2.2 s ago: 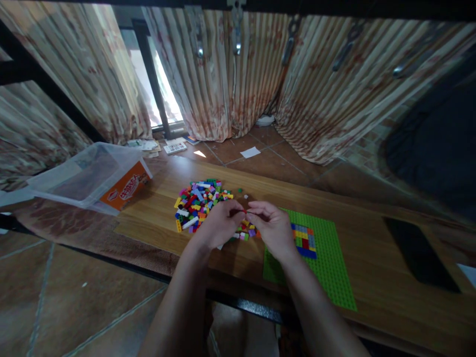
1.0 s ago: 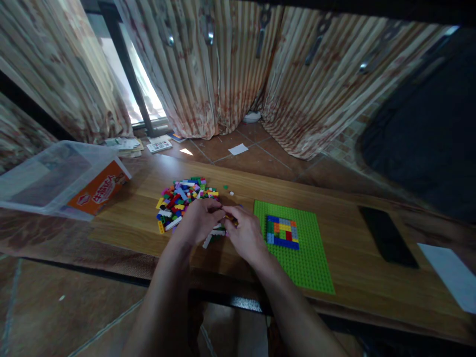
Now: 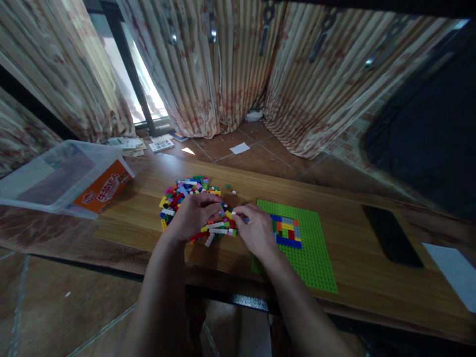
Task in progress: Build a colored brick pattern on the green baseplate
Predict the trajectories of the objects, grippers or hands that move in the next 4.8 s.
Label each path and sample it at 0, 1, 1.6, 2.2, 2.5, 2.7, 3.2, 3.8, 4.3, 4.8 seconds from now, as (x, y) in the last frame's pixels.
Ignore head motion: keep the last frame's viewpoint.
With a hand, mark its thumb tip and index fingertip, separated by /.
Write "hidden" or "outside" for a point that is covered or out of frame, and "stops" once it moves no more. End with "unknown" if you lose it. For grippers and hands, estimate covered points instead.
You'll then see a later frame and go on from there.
small green brick: hidden (271, 210) (279, 231) (280, 232) (279, 233) hidden hidden hidden hidden (273, 227)
left hand: (225, 206)/(224, 207) (257, 217)/(258, 205) (270, 235)/(276, 236) (268, 237)/(276, 239) (275, 241)/(284, 242) (277, 240)/(284, 246) (278, 238)/(282, 241) (279, 241)/(279, 241) (280, 244)/(278, 243) (259, 215)/(266, 213)
right hand: (234, 215)/(230, 215) (275, 213)/(273, 209) (280, 234)/(280, 232) (282, 235)/(281, 233) (282, 236)/(280, 235) (282, 236)/(279, 233) (285, 230)/(283, 233) (284, 230)/(281, 233) (284, 231)/(280, 234) (294, 215)/(292, 217)

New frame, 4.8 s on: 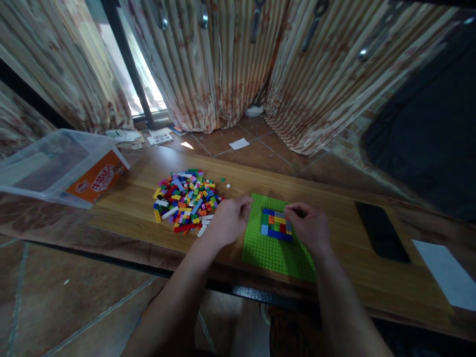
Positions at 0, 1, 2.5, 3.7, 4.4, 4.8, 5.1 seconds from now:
left hand: (250, 208)/(257, 206) (191, 183)/(195, 178) (188, 198)/(195, 193) (182, 205)/(186, 206) (197, 196)/(195, 195) (225, 207)/(228, 198) (228, 202)/(228, 205)
right hand: (286, 209)/(284, 211) (230, 216)/(225, 218) (219, 213)/(215, 213) (220, 215)/(216, 217) (215, 213)/(216, 203) (226, 207)/(224, 200) (226, 206)/(227, 199)

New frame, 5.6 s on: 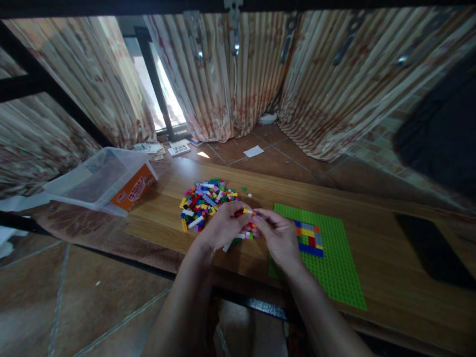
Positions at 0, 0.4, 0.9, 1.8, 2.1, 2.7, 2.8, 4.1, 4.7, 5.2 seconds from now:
yellow brick stack: (247, 211) (250, 209) hidden hidden hidden hidden hidden (262, 210) (254, 203) (252, 204)
left hand: (257, 216)/(255, 218) (258, 211)/(257, 218) (272, 208)/(272, 222) (268, 207)/(267, 222) (256, 206)/(260, 217) (242, 198)/(243, 200) (242, 199)/(244, 201) (263, 216)/(262, 215) (258, 210)/(256, 208) (257, 212)/(254, 211)
right hand: (253, 217)/(252, 211) (261, 211)/(255, 210) (283, 205)/(273, 219) (279, 203)/(269, 216) (270, 204)/(264, 214) (245, 220)/(242, 211) (245, 220)/(241, 211) (265, 211)/(264, 208) (262, 214)/(260, 208) (259, 220)/(251, 217)

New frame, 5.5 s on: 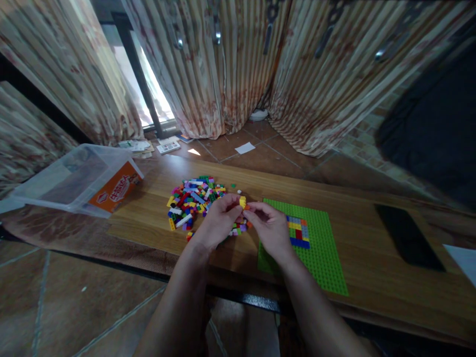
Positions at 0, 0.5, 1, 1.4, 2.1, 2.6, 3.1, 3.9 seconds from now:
yellow brick stack: (242, 201) (251, 207) (242, 199) (238, 207) hidden hidden hidden hidden
small orange brick: (246, 212) (252, 219) (269, 215) (250, 220) (245, 220) hidden hidden hidden
left hand: (248, 209)/(247, 208) (256, 214)/(256, 213) (244, 205)/(246, 199) (239, 205)/(241, 199) (227, 211)/(233, 198) (208, 204)/(212, 192) (181, 216)/(175, 211) (220, 205)/(224, 199)
right hand: (245, 212)/(244, 207) (254, 216)/(252, 213) (268, 221)/(267, 216) (252, 222)/(246, 221) (246, 221)/(240, 216) (246, 222)/(242, 218) (246, 222)/(243, 219) (242, 217)/(241, 206)

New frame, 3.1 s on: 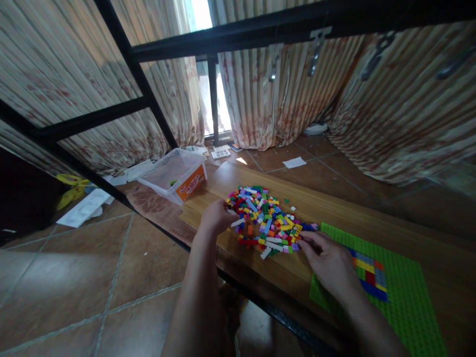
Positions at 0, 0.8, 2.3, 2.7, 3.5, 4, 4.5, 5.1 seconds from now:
dark green brick: hidden (284, 213) (295, 220) (299, 229) (309, 227) (312, 228) (294, 230) (300, 230)
left hand: (236, 217)/(230, 211) (283, 216)/(286, 211) (297, 208)/(295, 225) (302, 213)/(300, 232) (312, 233)/(307, 240) (278, 215)/(277, 224) (265, 212)/(267, 213) (268, 212)/(269, 216)
right hand: (302, 240)/(297, 236) (303, 234)/(302, 222) (303, 233)/(297, 222) (303, 234)/(294, 223) (310, 231)/(306, 228) (317, 231)/(314, 227) (299, 235)/(296, 227) (308, 234)/(301, 225)

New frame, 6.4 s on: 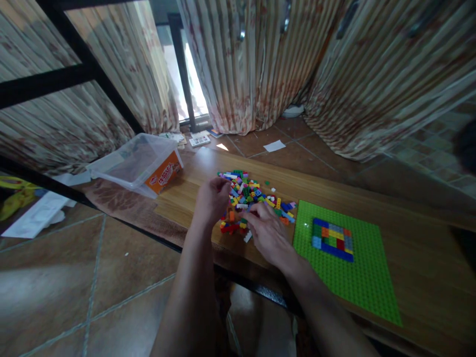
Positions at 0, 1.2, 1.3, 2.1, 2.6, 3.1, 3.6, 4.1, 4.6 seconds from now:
dark green brick: hidden (311, 221) (324, 221) (325, 233) (320, 231) hidden hidden hidden (325, 237)
left hand: (229, 185)/(233, 187) (312, 218)/(306, 216) (310, 219)/(309, 220) (313, 233)/(319, 236) (314, 234)/(320, 235) (318, 237)/(327, 239) (317, 236)/(326, 236) (320, 238)/(323, 242) (315, 236)/(321, 241)
right hand: (250, 222)/(236, 216) (308, 225)/(306, 218) (326, 226)/(323, 219) (327, 240)/(323, 233) (324, 239)/(318, 235) (323, 239)/(317, 236) (332, 236)/(324, 237) (329, 235)/(323, 237) (332, 233)/(323, 232)

